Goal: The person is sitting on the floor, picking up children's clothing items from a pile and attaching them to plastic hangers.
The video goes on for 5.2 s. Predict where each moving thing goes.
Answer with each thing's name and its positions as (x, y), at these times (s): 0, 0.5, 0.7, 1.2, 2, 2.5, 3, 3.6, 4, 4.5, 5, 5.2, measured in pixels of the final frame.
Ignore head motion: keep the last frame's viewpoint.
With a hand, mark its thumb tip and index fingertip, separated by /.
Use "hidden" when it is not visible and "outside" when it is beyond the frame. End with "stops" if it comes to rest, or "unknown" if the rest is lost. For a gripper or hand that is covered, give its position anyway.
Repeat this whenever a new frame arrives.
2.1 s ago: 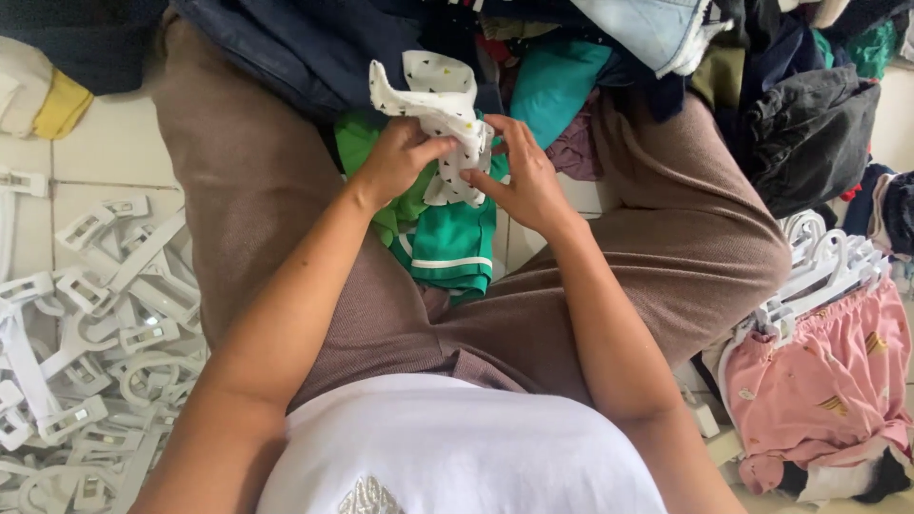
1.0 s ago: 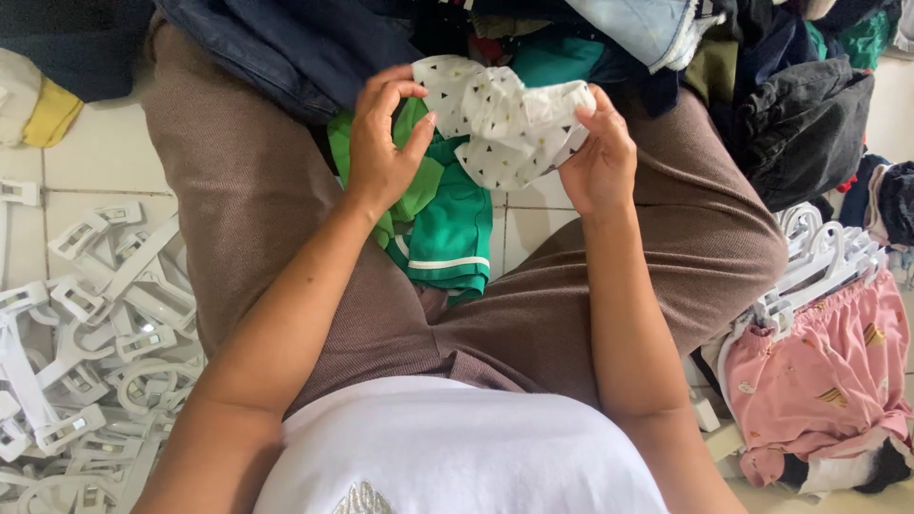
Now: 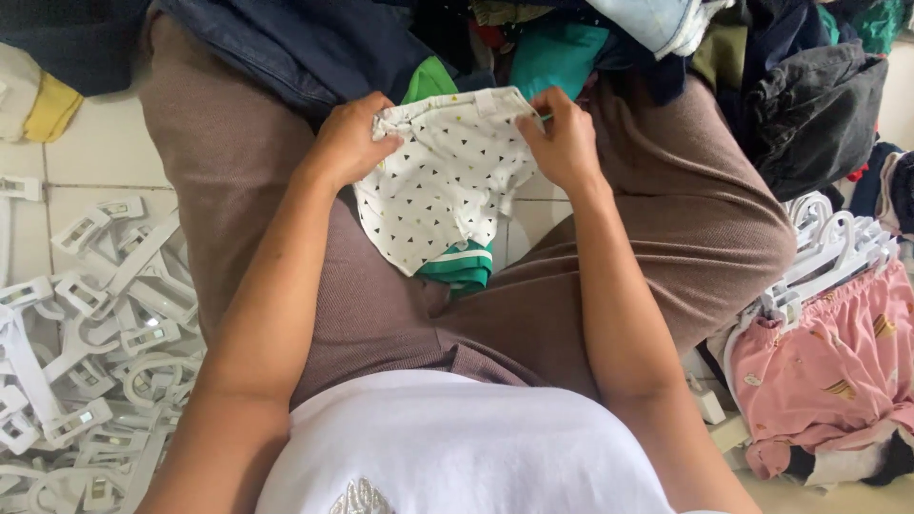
white shorts with triangle print: (440, 174) (441, 179) (443, 179) (459, 199) (479, 188) (461, 171) (460, 168) (442, 175) (443, 172) (445, 186) stops
left hand: (393, 142)/(389, 113) (396, 141)/(402, 124) (404, 138)/(406, 126) (436, 164)/(443, 163) (365, 156)/(377, 154) (396, 126)/(400, 117) (398, 132)/(401, 112) (380, 128)/(386, 116) (406, 113)/(411, 94) (434, 138)/(435, 115) (431, 134)/(433, 123) (432, 125)/(428, 119)
right hand: (523, 124)/(533, 115) (503, 137)/(499, 95) (497, 142)/(488, 101) (508, 158)/(511, 137) (604, 157)/(608, 181) (543, 135)/(542, 142) (551, 125)/(553, 139) (532, 138)/(539, 135) (505, 126)/(512, 93) (464, 136)/(462, 112) (471, 138)/(477, 123) (476, 138)/(487, 126)

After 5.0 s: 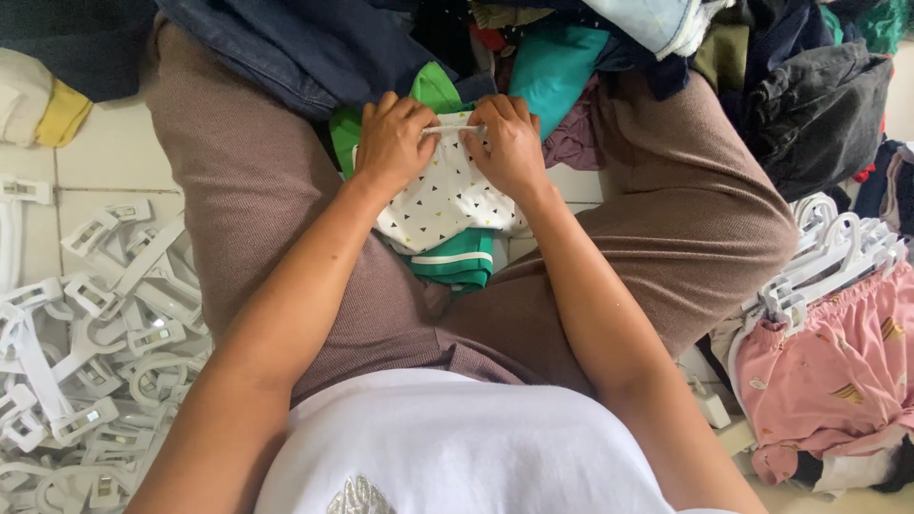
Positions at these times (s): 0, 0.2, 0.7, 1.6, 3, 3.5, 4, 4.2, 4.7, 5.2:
white shorts with triangle print: (447, 186) (448, 183) (442, 179) (435, 207) (435, 207) (435, 207) (435, 207) (435, 207) (438, 200) (433, 207)
white plastic clip hanger: hidden hidden hidden hidden (380, 149) (432, 137) (404, 128) (484, 91) (456, 108) (440, 125)
left hand: (429, 134)/(431, 123) (431, 125)/(427, 119) (414, 123)/(410, 106) (337, 128)/(307, 93) (327, 172)/(349, 179) (400, 147)/(407, 138) (412, 167)/(393, 90) (365, 107)/(349, 75) (368, 139)/(381, 120) (382, 163)/(370, 147)
right hand: (469, 138)/(476, 122) (475, 138)/(485, 126) (488, 133)/(498, 124) (390, 158)/(386, 115) (479, 182)/(468, 150) (506, 147)/(515, 121) (434, 189)/(434, 148) (538, 108)/(526, 121) (510, 96)/(513, 113) (487, 129)/(517, 112)

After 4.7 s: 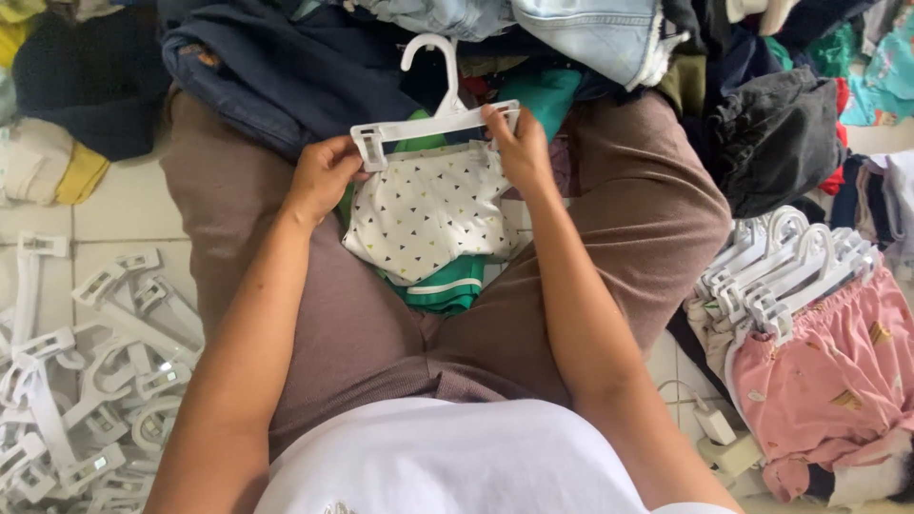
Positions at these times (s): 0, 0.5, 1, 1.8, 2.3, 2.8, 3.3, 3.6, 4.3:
white shorts with triangle print: (426, 211) (423, 219) (412, 226) (416, 229) (423, 235) (419, 234) (415, 238) stops
white plastic clip hanger: (436, 124) (427, 143) (458, 150) (481, 176) (462, 180) stops
left hand: (359, 159)/(370, 141) (374, 181)/(363, 168) (381, 187)/(376, 168) (393, 194)/(395, 172) (407, 187)/(400, 185) (401, 188)/(399, 179) (398, 185)/(400, 175) (392, 183)/(399, 181) (389, 183)/(387, 175)
right hand: (484, 109)/(491, 125) (471, 144)/(500, 126) (422, 162)/(426, 114) (433, 187)/(426, 143) (417, 190)/(401, 151) (422, 191)/(403, 151) (414, 194)/(397, 151) stops

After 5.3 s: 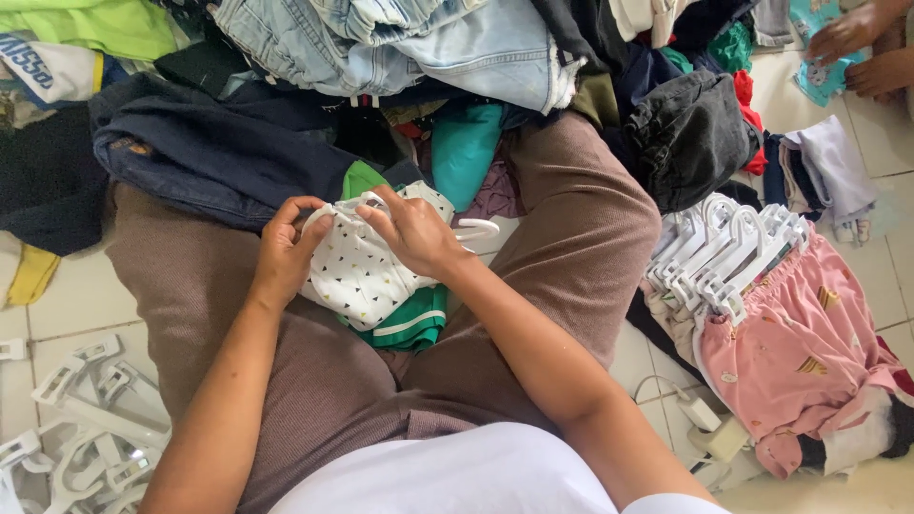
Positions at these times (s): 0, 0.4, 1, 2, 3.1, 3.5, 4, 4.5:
white plastic clip hanger: (400, 221) (398, 215) (394, 217) (396, 217) (397, 223) (393, 236) (387, 193) (367, 183)
left hand: (331, 220)/(325, 209) (332, 226)/(328, 216) (336, 227)/(333, 219) (332, 231)/(331, 230) (330, 238)/(330, 235) (353, 250)/(348, 229) (318, 211)/(317, 211) (291, 207)/(293, 200)
right hand: (365, 210)/(367, 203) (365, 200)/(382, 225) (358, 209)/(381, 232) (361, 206)/(382, 230) (353, 220)/(371, 231) (347, 237)/(358, 221) (329, 250)/(326, 206) (344, 227)/(352, 223)

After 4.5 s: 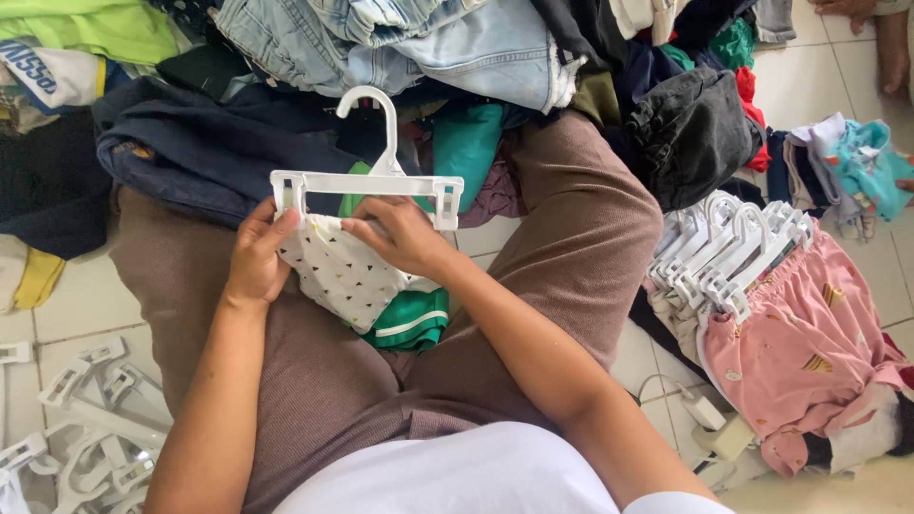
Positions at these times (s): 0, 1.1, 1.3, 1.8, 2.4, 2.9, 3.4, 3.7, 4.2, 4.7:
white shorts with triangle print: (350, 271) (340, 243) (346, 237) (357, 229) (360, 230) (371, 252) (364, 275) (365, 275) (370, 274) (373, 267)
white plastic clip hanger: (368, 184) (311, 145) (318, 144) (325, 140) (334, 148) (353, 181) (331, 231) (333, 237) (329, 238) (325, 226)
left hand: (293, 209)/(295, 202) (238, 193)/(245, 189) (246, 192)/(251, 187) (261, 192)/(267, 186) (267, 196)/(271, 188) (301, 202)/(267, 159) (359, 214)/(370, 200) (360, 222)/(371, 210) (358, 211)/(358, 208) (342, 202)/(353, 193)
right hand: (346, 228)/(353, 224) (380, 183)/(379, 193) (395, 179)/(396, 182) (432, 151)/(422, 162) (431, 142)/(422, 162) (409, 196)/(412, 196) (380, 238)/(377, 236) (383, 242)/(378, 238) (388, 255)/(384, 236) (400, 227)/(395, 223)

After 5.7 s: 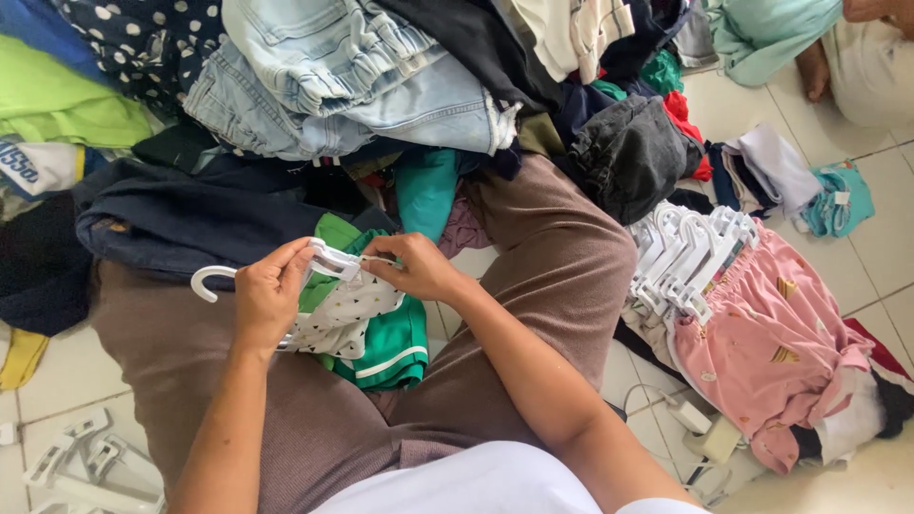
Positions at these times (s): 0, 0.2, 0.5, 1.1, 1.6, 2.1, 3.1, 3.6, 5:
white shorts with triangle print: (343, 310) (346, 310) (346, 312) (350, 305) (330, 306) (319, 308) (377, 351) (365, 346) (365, 338)
white plastic clip hanger: (293, 283) (297, 283) (303, 281) (319, 262) (324, 243) (324, 239) (387, 294) (397, 287) (398, 283)
left hand: (311, 250)/(315, 241) (317, 251)/(320, 242) (324, 252)/(325, 241) (309, 263)/(291, 237) (244, 261)/(266, 272) (236, 261)/(269, 273) (353, 337)/(353, 324) (320, 299)/(324, 292) (334, 300)/(332, 292)
right hand: (366, 259)/(363, 257) (371, 255)/(366, 252) (371, 256)/(366, 252) (355, 262)/(361, 249) (387, 248)/(424, 271) (387, 317)/(370, 305) (354, 279)/(350, 260) (355, 269)/(353, 264) (349, 266)/(349, 271)

